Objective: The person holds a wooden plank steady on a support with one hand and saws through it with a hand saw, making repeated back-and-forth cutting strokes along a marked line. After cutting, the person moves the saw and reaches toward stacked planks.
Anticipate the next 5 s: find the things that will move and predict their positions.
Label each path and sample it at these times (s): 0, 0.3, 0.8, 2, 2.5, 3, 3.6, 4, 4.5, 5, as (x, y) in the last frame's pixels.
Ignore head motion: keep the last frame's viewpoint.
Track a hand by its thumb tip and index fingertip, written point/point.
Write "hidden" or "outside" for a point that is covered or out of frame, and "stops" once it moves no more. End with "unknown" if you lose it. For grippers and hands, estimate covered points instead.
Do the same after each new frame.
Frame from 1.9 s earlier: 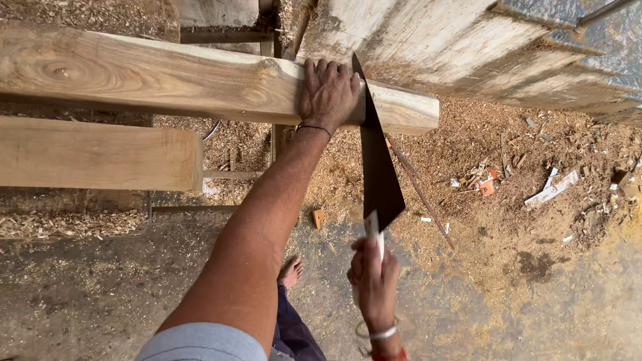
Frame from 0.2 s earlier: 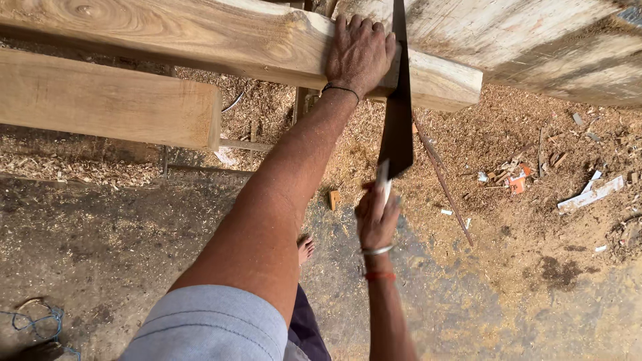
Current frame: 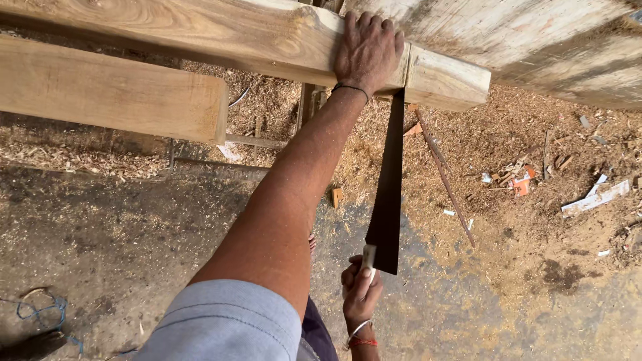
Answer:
hand saw with dark blade and white handle: (387, 206) (412, 203) (418, 150) (407, 175) (406, 129) (417, 81) (417, 209) (420, 96) (422, 63) (422, 100)
right hand: (367, 267)/(352, 262) (400, 286)/(379, 273) (406, 212)/(399, 197) (396, 239)/(374, 233) (392, 191)/(370, 192) (400, 155)/(377, 162) (404, 281)/(379, 273) (407, 154)/(386, 160) (415, 120)/(388, 139) (415, 164)/(388, 181)

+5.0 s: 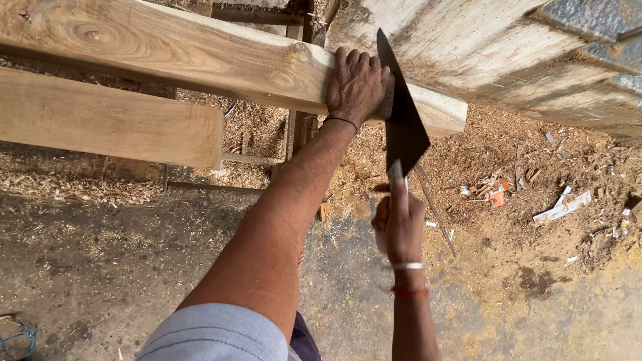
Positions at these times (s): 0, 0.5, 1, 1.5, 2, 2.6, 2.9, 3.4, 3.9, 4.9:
hand saw with dark blade and white handle: (405, 125) (396, 206) (381, 242) (369, 224) (373, 177) (407, 181) (401, 127) (403, 92) (404, 114) (388, 222)
left hand: (386, 68)/(368, 68) (386, 72)/(367, 71) (385, 69)/(367, 65) (383, 62)/(366, 59) (379, 59)/(363, 52) (380, 65)/(362, 65) (381, 62)/(364, 60) (383, 62)/(366, 60) (385, 66)/(368, 66) (386, 66)/(368, 65)
right hand: (400, 186)/(375, 201) (389, 267)/(364, 266) (366, 305)/(346, 300) (357, 276)/(337, 270) (363, 222)/(346, 222) (404, 250)/(377, 252) (394, 180)/(375, 183) (395, 153)/(371, 170) (400, 179)/(375, 196) (380, 286)/(355, 286)

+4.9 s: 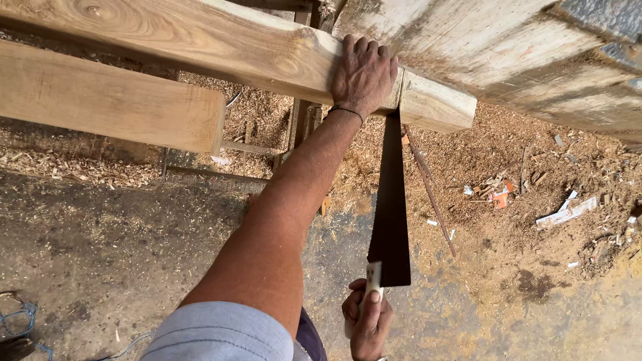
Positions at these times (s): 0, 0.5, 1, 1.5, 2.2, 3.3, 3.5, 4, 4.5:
hand saw with dark blade and white handle: (390, 219) (372, 214) (415, 190) (419, 215) (407, 202) (373, 218) (381, 221) (415, 88) (413, 95)
right hand: (378, 282)/(353, 281) (358, 270)/(337, 267) (410, 257)/(384, 251) (413, 280)/(380, 277) (399, 264)/(370, 264) (352, 272)/(334, 271) (369, 278)/(346, 277) (403, 147)/(378, 162) (401, 156)/(377, 174)

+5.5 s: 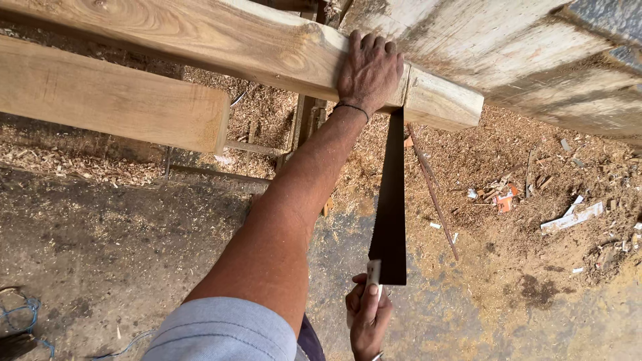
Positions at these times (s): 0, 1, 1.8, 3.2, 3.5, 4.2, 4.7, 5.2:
hand saw with dark blade and white handle: (390, 219) (374, 190) (419, 192) (416, 108) (401, 187) (383, 237) (378, 209) (391, 151)
right hand: (377, 272)/(356, 270) (358, 227)/(347, 213) (412, 268)/(385, 262) (408, 159)/(384, 173) (381, 243)/(379, 228) (370, 292)/(351, 280) (362, 255)/(344, 247) (370, 204)/(368, 191)

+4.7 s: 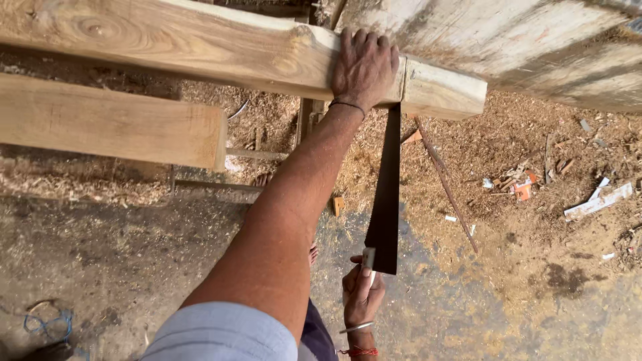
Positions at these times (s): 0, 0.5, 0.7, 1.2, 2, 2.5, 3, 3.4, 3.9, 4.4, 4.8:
hand saw with dark blade and white handle: (386, 209) (395, 149) (388, 208) (380, 201) (414, 99) (414, 69) (415, 114) (411, 208) (397, 193) (396, 153) (411, 98)
left hand: (396, 49)/(380, 47) (396, 41)/(380, 33) (397, 47)/(381, 45) (396, 46)/(379, 43) (396, 45)/(381, 42) (396, 45)/(380, 42) (396, 48)/(379, 48) (397, 48)/(379, 45) (397, 45)/(381, 42) (398, 43)/(381, 38) (397, 46)/(381, 46)
right hand: (373, 256)/(354, 249) (376, 205)/(374, 191) (372, 263)/(355, 261) (364, 244)/(345, 245) (406, 155)/(388, 161) (413, 120)/(388, 140) (410, 167)/(385, 181) (403, 268)/(376, 265) (387, 249)/(366, 243) (385, 201)/(365, 198) (400, 163)/(379, 167)

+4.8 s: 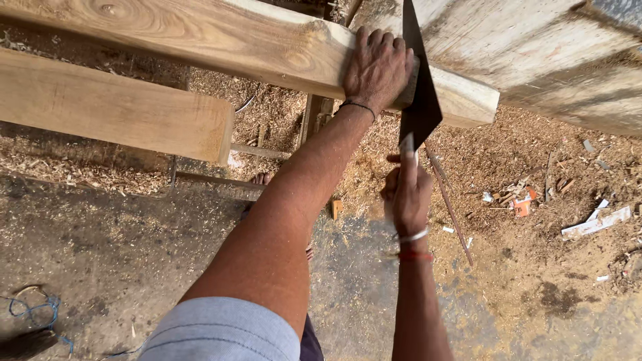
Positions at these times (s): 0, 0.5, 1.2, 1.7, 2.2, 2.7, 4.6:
hand saw with dark blade and white handle: (421, 105) (392, 210) (426, 177) (425, 126) (427, 86) (424, 108) (416, 147)
right hand: (406, 170)/(384, 172) (377, 264)/(354, 259) (418, 245)/(388, 246) (417, 173)/(387, 186) (416, 137)/(389, 153) (417, 150)/(389, 166) (406, 199)/(378, 201)

